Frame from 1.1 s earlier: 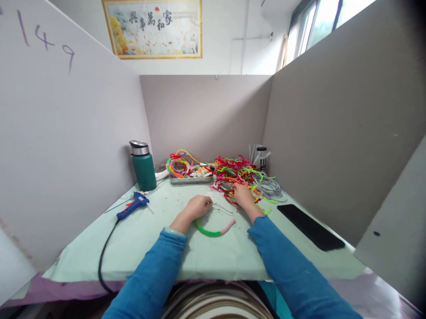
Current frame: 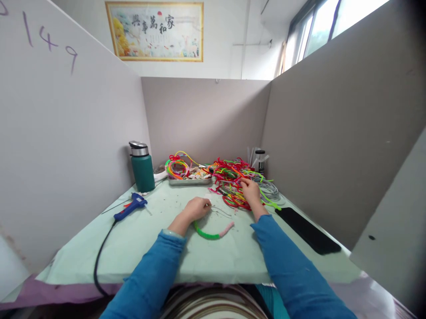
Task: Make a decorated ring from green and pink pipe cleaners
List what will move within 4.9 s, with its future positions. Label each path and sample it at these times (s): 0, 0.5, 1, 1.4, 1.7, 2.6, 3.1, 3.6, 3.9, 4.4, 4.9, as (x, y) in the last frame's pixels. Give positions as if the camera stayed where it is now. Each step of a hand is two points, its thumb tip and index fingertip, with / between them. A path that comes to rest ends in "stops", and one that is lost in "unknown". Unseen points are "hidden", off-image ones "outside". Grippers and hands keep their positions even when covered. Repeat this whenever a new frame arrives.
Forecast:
light purple pipe cleaner: (240, 183) (252, 173) (232, 178) (213, 189) (214, 187) (228, 175) (224, 170) (237, 180) (238, 182) (223, 183) (218, 179)
left hand: (208, 208)/(211, 208) (208, 207)/(210, 206) (209, 201)/(210, 204) (208, 193)/(207, 196) (201, 188)/(200, 191) (209, 192)/(209, 198) (213, 200)/(214, 201) (213, 198)/(209, 204) (213, 198)/(208, 203) (213, 199)/(209, 201) (213, 198)/(212, 200)
right hand: (243, 183)/(240, 180) (255, 174)/(252, 171) (236, 178)/(233, 173) (208, 199)/(205, 196) (226, 192)/(225, 188) (215, 189)/(216, 194) (216, 189)/(217, 194) (212, 194)/(212, 199) (212, 193)/(214, 201) (213, 192)/(215, 195) (213, 191)/(214, 196)

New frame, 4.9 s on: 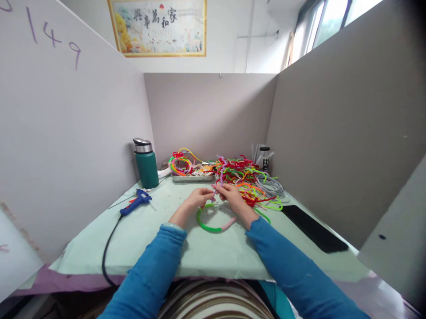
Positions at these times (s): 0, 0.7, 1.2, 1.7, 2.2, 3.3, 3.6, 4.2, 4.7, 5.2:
light purple pipe cleaner: (222, 175) (223, 175) (224, 180) (220, 186) (212, 195) (205, 208) (203, 216) (195, 222) (194, 222) (192, 225)

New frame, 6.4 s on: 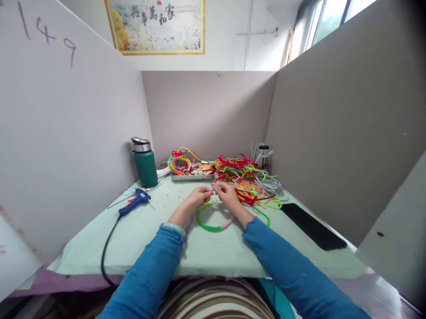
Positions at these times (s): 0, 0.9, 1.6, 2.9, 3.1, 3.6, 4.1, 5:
right hand: (215, 187)/(216, 190) (216, 185)/(219, 194) (216, 186)/(217, 191) (215, 191)/(213, 191) (214, 194)/(212, 195) (215, 195)/(214, 197) (214, 194)/(215, 197) (217, 189)/(220, 192)

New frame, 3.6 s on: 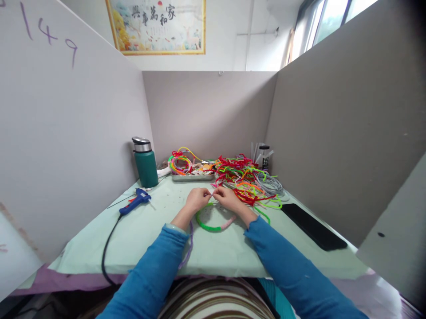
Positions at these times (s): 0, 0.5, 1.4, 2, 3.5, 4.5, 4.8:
light purple pipe cleaner: (192, 234) (192, 234) (191, 228) (193, 227) (230, 183) (228, 166) (235, 166)
left hand: (210, 196)/(211, 196) (212, 195)/(212, 197) (216, 194)/(214, 198) (216, 193)/(214, 199) (213, 193)/(214, 197) (215, 194)/(214, 198) (210, 184)/(214, 195)
right hand: (215, 196)/(215, 197) (215, 194)/(215, 197) (218, 189)/(220, 192) (213, 192)/(214, 197) (217, 185)/(219, 192) (214, 189)/(217, 195) (217, 186)/(221, 192)

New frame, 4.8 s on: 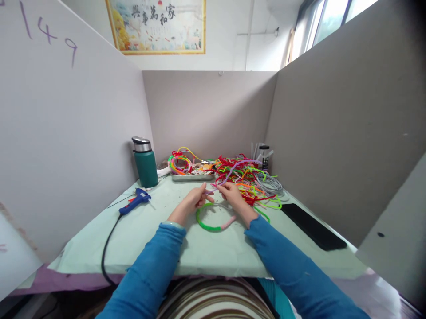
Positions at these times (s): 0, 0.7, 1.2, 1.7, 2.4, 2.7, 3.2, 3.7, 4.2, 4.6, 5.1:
light purple pipe cleaner: (234, 166) (238, 171) (233, 164) (239, 166) (241, 173) (242, 174) (242, 175) (234, 161) (233, 159) (234, 160) (230, 160)
left hand: (209, 184)/(214, 194) (217, 193)/(215, 199) (215, 193)/(213, 197) (214, 194)/(212, 198) (212, 198)/(212, 202) (212, 198)/(212, 201) (211, 198)/(210, 199) (208, 201)/(210, 200) (212, 197)/(212, 203) (214, 200)/(213, 204) (215, 199)/(215, 201)

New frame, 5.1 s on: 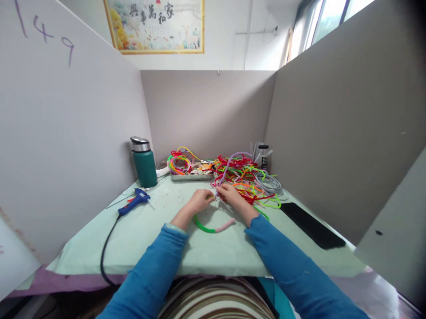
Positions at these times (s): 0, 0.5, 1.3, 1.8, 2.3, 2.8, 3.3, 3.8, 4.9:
green and pink wrapped ring: (204, 229) (205, 227) (209, 220) (207, 212) (207, 208) (205, 206) (205, 207) (207, 208) (204, 210)
light purple pipe cleaner: (230, 159) (226, 183) (226, 180) (236, 182) (239, 172) (240, 181) (239, 172) (205, 151) (238, 169)
left hand: (215, 199)/(215, 201) (216, 194)/(217, 196) (211, 187)/(213, 187) (209, 186)/(208, 189) (211, 187)/(207, 192) (209, 189)/(206, 193) (212, 190)/(209, 195) (211, 188)/(208, 193) (215, 196)/(211, 198)
right hand: (216, 188)/(219, 194) (215, 191)/(216, 195) (217, 187)/(217, 189) (214, 189)/(215, 192) (216, 187)/(214, 190) (215, 189)/(214, 187) (215, 190)/(212, 189) (212, 193)/(209, 185) (213, 194)/(214, 193)

